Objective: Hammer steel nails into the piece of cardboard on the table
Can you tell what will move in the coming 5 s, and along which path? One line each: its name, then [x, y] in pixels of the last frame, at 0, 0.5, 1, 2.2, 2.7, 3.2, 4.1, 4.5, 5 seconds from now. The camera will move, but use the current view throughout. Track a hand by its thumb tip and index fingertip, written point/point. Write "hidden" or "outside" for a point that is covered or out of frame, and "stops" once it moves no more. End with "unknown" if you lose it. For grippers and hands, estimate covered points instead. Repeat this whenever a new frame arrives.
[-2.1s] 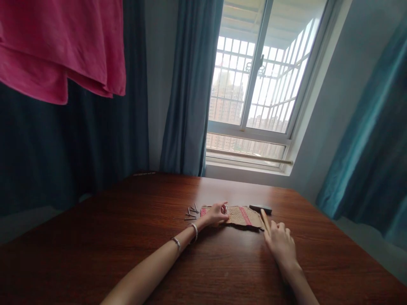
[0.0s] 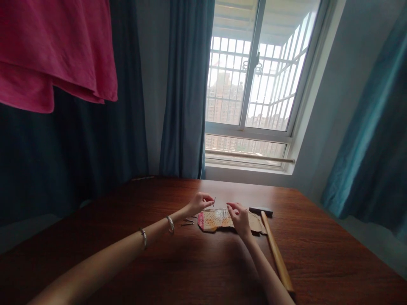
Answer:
wooden-handled hammer: [270, 237] [270, 237] [270, 237] [270, 237] [270, 237] [270, 237] [267, 226] [248, 226] [247, 226]
steel nail: [214, 201] [227, 205] [228, 211] stops
left hand: [213, 202]/[213, 204] [226, 206]/[226, 206] [219, 205]/[225, 201] [227, 212]/[227, 209] [228, 212]/[228, 212] [226, 214]/[228, 213] stops
right hand: [231, 206]/[227, 205] [230, 206]/[228, 205] [230, 208]/[227, 209] [228, 212]/[225, 212] [229, 216]/[225, 215] [257, 216]/[259, 215] [269, 233]/[264, 234] [254, 229]/[247, 231] [252, 229]/[245, 231]

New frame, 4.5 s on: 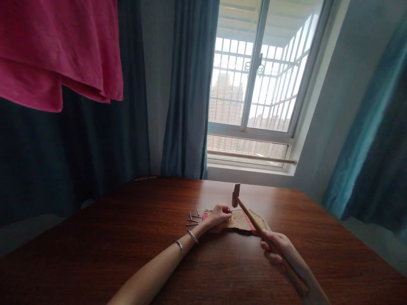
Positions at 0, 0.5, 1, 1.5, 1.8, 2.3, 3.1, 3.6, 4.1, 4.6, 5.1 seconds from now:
wooden-handled hammer: [257, 226] [256, 226] [254, 227] [252, 228] [252, 228] [256, 226] [277, 230] [275, 231] [276, 234] stops
left hand: [231, 215]/[232, 215] [231, 215]/[232, 215] [231, 216]/[231, 216] [231, 216]/[231, 217] [231, 216]/[231, 217] [230, 216]/[231, 216] [230, 205]/[231, 201] [226, 212]/[231, 202] [226, 213]/[231, 202] [228, 217]/[233, 206] [228, 217]/[232, 207]
right hand: [263, 230]/[255, 231] [261, 229]/[253, 231] [259, 230]/[252, 233] [258, 230]/[251, 233] [258, 230]/[250, 232] [262, 231]/[255, 236] [278, 239]/[276, 242] [279, 242]/[279, 242] [260, 221]/[258, 218] [242, 214]/[238, 213] [242, 216]/[238, 216]

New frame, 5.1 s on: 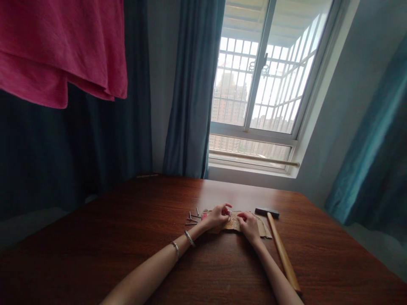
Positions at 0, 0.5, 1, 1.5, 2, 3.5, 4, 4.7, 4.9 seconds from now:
wooden-handled hammer: [277, 239] [277, 239] [273, 229] [259, 228] [252, 225] [264, 230] [268, 236] stops
left hand: [227, 218]/[232, 208] [227, 219]/[231, 209] [227, 219]/[231, 209] [231, 219]/[231, 215] [232, 218]/[231, 219] [231, 217]/[232, 210] [212, 204]/[215, 201] [188, 213]/[187, 215] [190, 214]/[190, 214]
right hand: [242, 218]/[238, 217] [261, 220]/[260, 216] [272, 229]/[272, 233] [261, 227]/[261, 232] [252, 222]/[254, 232] [263, 233]/[258, 228] [269, 240]/[265, 236] stops

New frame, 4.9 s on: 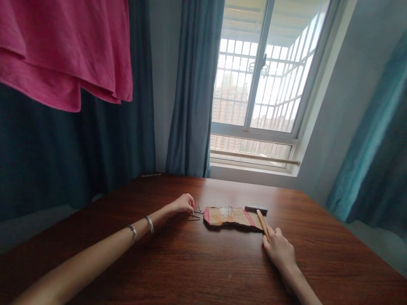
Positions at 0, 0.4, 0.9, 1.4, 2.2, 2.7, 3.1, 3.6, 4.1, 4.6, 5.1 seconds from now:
wooden-handled hammer: [265, 229] [266, 229] [267, 231] [267, 232] [267, 232] [267, 232] [267, 232] [267, 231] [260, 227] [251, 221] [253, 219]
steel nail: [193, 211] [194, 207] [211, 196] [231, 202] [234, 209] stops
left hand: [192, 210]/[193, 210] [192, 209]/[189, 214] [210, 199]/[210, 200] [232, 206]/[231, 208] [228, 203]/[233, 200] [234, 210]/[235, 207] [235, 210]/[235, 209] stops
right hand: [267, 235]/[266, 229] [266, 235]/[267, 229] [246, 209]/[243, 208] [233, 202]/[231, 204] [236, 209]/[235, 210] [236, 211]/[234, 211] [236, 213]/[233, 213] [269, 235]/[271, 229] unknown

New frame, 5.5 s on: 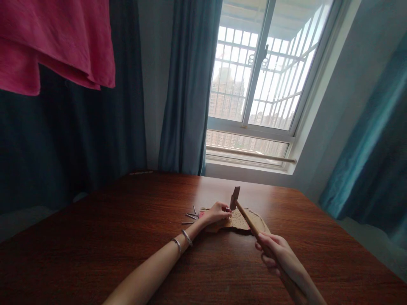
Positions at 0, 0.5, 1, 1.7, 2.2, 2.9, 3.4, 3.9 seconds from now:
wooden-handled hammer: [254, 230] [255, 227] [256, 227] [254, 226] [253, 228] [268, 231] [268, 233] [268, 234]
left hand: [231, 214]/[231, 215] [231, 215]/[232, 214] [229, 213]/[229, 213] [230, 213]/[228, 215] [229, 214]/[229, 214] [230, 216]/[233, 207] [217, 199]/[218, 198] [193, 207]/[195, 207]
right hand: [260, 233]/[260, 244] [261, 231]/[261, 243] [260, 230]/[261, 241] [259, 230]/[259, 241] [258, 231]/[259, 243] [270, 240]/[265, 235] [271, 244]/[267, 238] [271, 246]/[271, 245]

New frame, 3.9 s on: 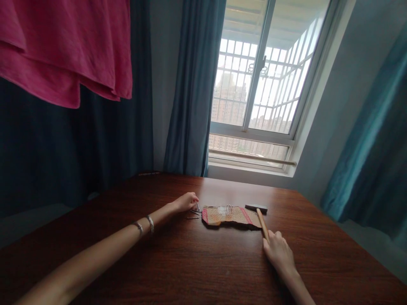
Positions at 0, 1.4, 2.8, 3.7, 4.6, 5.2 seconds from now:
steel nail: [198, 206] [224, 200] [234, 207] stops
left hand: [197, 204]/[198, 205] [224, 202]/[224, 204] [233, 203]/[233, 198] [234, 209]/[234, 207] stops
right hand: [268, 239]/[268, 238] [233, 203]/[231, 203] [236, 206]/[234, 207] [235, 209]/[232, 209] [235, 208]/[231, 209] [244, 211]/[242, 211]

